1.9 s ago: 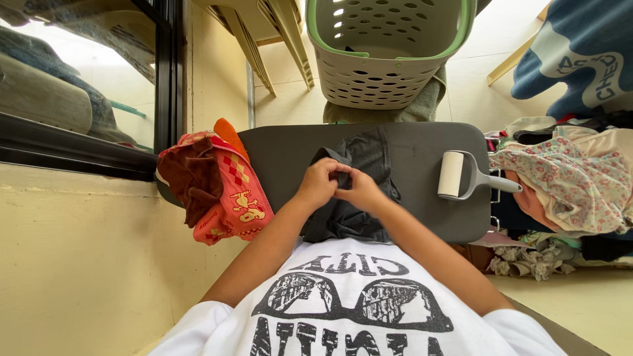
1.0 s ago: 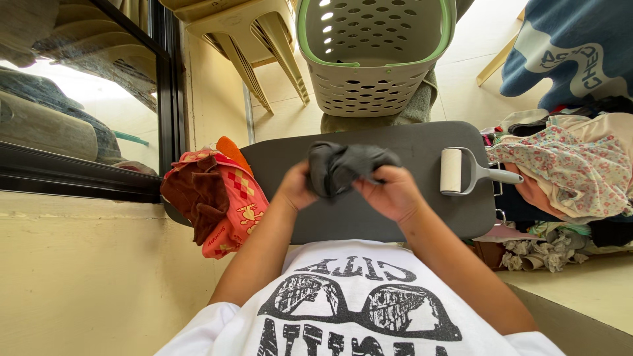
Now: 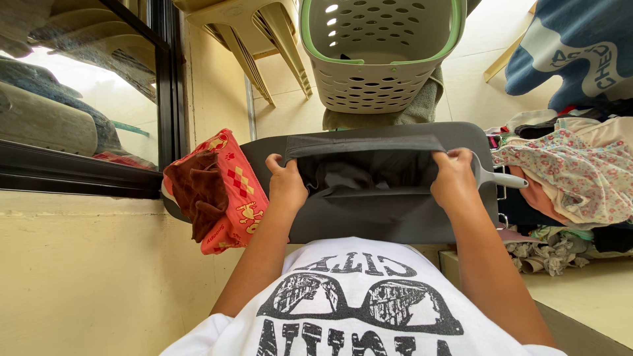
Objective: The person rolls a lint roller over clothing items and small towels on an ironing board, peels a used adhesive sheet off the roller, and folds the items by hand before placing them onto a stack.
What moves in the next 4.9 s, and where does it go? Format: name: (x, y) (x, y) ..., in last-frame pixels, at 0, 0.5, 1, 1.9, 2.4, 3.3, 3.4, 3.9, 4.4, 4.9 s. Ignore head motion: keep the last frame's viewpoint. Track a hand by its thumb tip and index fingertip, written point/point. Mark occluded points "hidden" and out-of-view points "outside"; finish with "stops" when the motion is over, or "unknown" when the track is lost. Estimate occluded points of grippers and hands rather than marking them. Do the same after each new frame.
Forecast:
dark gray boxer briefs: (364, 170) (374, 166) (359, 178) (334, 169) (348, 147) (356, 167) (355, 171) (351, 175) (337, 195) (333, 202)
gray-handled lint roller: (485, 176) (485, 176) (485, 176) (401, 141) (402, 157) (308, 186) (339, 187) (327, 187) (321, 183) (300, 181)
left hand: (296, 185)/(292, 164) (310, 159)/(288, 155) (280, 206)/(285, 195) (356, 187)/(336, 170) (317, 193)/(321, 168) (315, 220)/(307, 208) (312, 220)/(305, 210) (315, 225)/(315, 211) (310, 219)/(308, 208) (299, 211)/(288, 186)
right hand: (443, 183)/(435, 154) (434, 164)/(469, 149) (406, 247)/(393, 232) (390, 153)/(393, 153) (411, 185)/(413, 180) (339, 180)/(344, 182) (369, 183)/(380, 188) (357, 178)/(366, 189) (349, 174)/(357, 178) (335, 177)/(345, 182)

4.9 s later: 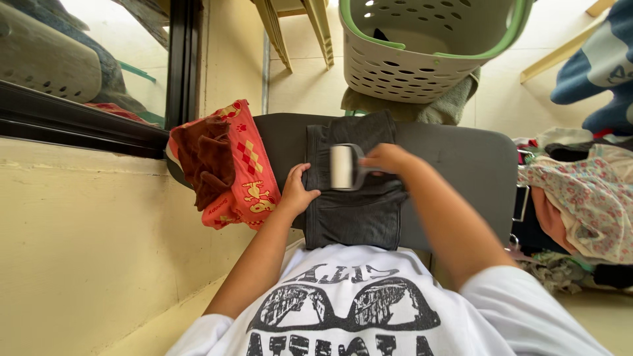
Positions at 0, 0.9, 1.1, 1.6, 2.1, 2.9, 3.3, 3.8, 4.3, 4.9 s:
dark gray boxer briefs: (354, 188) (362, 181) (365, 183) (403, 82) (374, 184) (381, 163) (380, 166) (378, 174) (369, 183) (357, 185)
gray-handled lint roller: (353, 167) (496, 175) (540, 184) (540, 184) (540, 184) (389, 209) (334, 194) (352, 166) (357, 159) (392, 156)
left hand: (318, 193)/(309, 166) (335, 179)/(333, 169) (348, 184)/(351, 162) (341, 110)/(314, 71) (320, 230)/(331, 218) (315, 210)/(308, 195) (317, 210)/(305, 199) (332, 209)/(330, 203) (334, 201)/(337, 189) (325, 201)/(325, 185)
right hand: (361, 163)/(369, 169) (507, 187)/(508, 180) (414, 161)/(429, 143) (456, 97)/(459, 80) (457, 193)/(440, 186) (397, 202)/(409, 203) (343, 188)/(355, 188) (367, 167)/(376, 168) (368, 160)/(375, 161) (402, 155)/(415, 156)

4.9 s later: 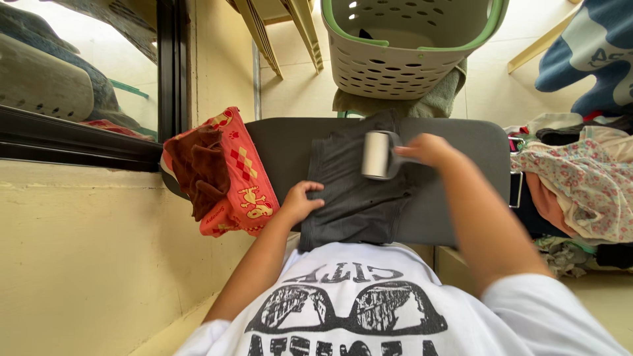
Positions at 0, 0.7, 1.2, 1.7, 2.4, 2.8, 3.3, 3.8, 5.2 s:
dark gray boxer briefs: (354, 186) (355, 188) (376, 203) (613, 216) (603, 189) stops
gray-handled lint roller: (387, 155) (465, 162) (470, 173) stops
small brown towel: (200, 168) (200, 168) (200, 168) (200, 168) (200, 168) (200, 168) (183, 177) (237, 242) (396, 181)
left hand: (322, 203)/(321, 187) (319, 198)/(318, 184) (394, 248)/(410, 203) outside (535, 178)/(549, 131) (397, 179)/(394, 148) (258, 184)/(257, 176) (287, 193)/(281, 180) (325, 141)/(327, 126)
right hand: (398, 153)/(410, 153) (477, 162)/(486, 170) (371, 231)/(366, 227) outside (552, 209)/(562, 207) (395, 186)/(390, 180) (288, 196)/(295, 187) (321, 175)/(312, 155) (436, 124)/(429, 120)

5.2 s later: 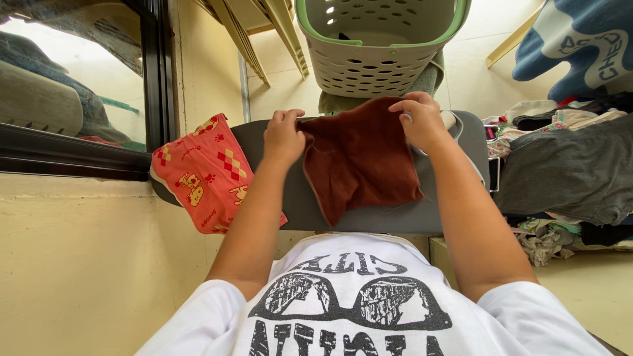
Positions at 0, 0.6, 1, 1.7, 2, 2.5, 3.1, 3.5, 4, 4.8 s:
gray-handled lint roller: (450, 127) (450, 127) (439, 144) (325, 186) (452, 177) (416, 150) (427, 128) (363, 133) (383, 104) (392, 173)
small brown towel: (360, 158) (360, 155) (363, 155) (348, 142) (336, 146) (325, 144) (323, 129) (335, 130) (345, 143) (349, 153)
left hand: (303, 135)/(304, 122) (310, 194)/(306, 198) (313, 206)/(315, 190) (307, 208)/(305, 181) (299, 207)/(302, 184) (296, 195)/(294, 170) (300, 177)/(299, 163) (301, 165)/(299, 152) (314, 136)/(313, 124) (296, 201)/(300, 199)
right hand: (404, 114)/(398, 111) (404, 193)/(416, 192) (432, 150)/(438, 148) (341, 190)/(351, 187) (467, 177)/(483, 185) (429, 152)/(442, 154) (422, 128)/(435, 129) (375, 133)/(383, 140) (386, 131)/(395, 121) (404, 182)/(402, 182)

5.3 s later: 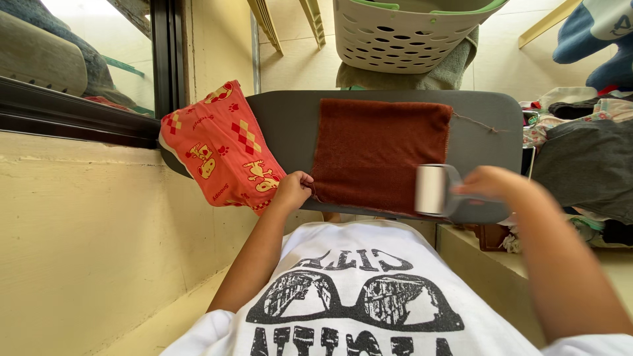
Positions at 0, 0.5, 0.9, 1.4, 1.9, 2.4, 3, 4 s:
gray-handled lint roller: (443, 191) (389, 166) (334, 153) (374, 140) (505, 146) (568, 178) stops
small brown towel: (382, 156) (378, 160) (375, 169) (380, 176) (388, 175) (434, 200) outside outside
left hand: (308, 189)/(310, 182) (311, 193)/(308, 186) (323, 188)/(321, 180) (331, 182)/(329, 176) (326, 191)/(326, 183) (384, 242)/(389, 199) outside (383, 166)/(382, 146)
right hand: (449, 192)/(459, 197) (400, 164)/(412, 170) (348, 152)/(356, 154) (389, 143)/(400, 148) (508, 156)/(510, 162) (422, 221)/(418, 219) outside (393, 166)/(389, 162)

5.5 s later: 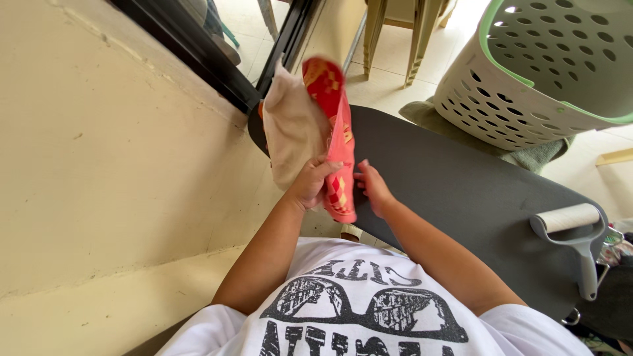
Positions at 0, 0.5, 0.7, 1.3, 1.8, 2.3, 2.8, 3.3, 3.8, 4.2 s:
gray-handled lint roller: (574, 235) (574, 235) (574, 235) (574, 235) (556, 202) (424, 154) (409, 144) (494, 139) (519, 188) (476, 207)
red Snoopy towel: (334, 138) (523, 166) (584, 158) (454, 215) (446, 213) (423, 192) (413, 188) (425, 184) (427, 177) (425, 172)
left hand: (339, 164)/(344, 164) (434, 142)/(466, 117) (431, 139)/(463, 114) (377, 219)/(364, 210) (366, 235)/(367, 229) (358, 195)/(354, 177) (358, 185)/(360, 166) (364, 183)/(371, 168) (360, 183)/(368, 177) (352, 186)/(358, 176)
right hand: (363, 163)/(353, 165) (480, 143)/(448, 123) (532, 161)/(532, 126) (442, 295)/(442, 286) (512, 225)/(549, 220) (399, 173)/(405, 180) (394, 169)/(395, 169) (469, 173)/(450, 184) (487, 218)/(493, 222) (454, 232)/(459, 237)

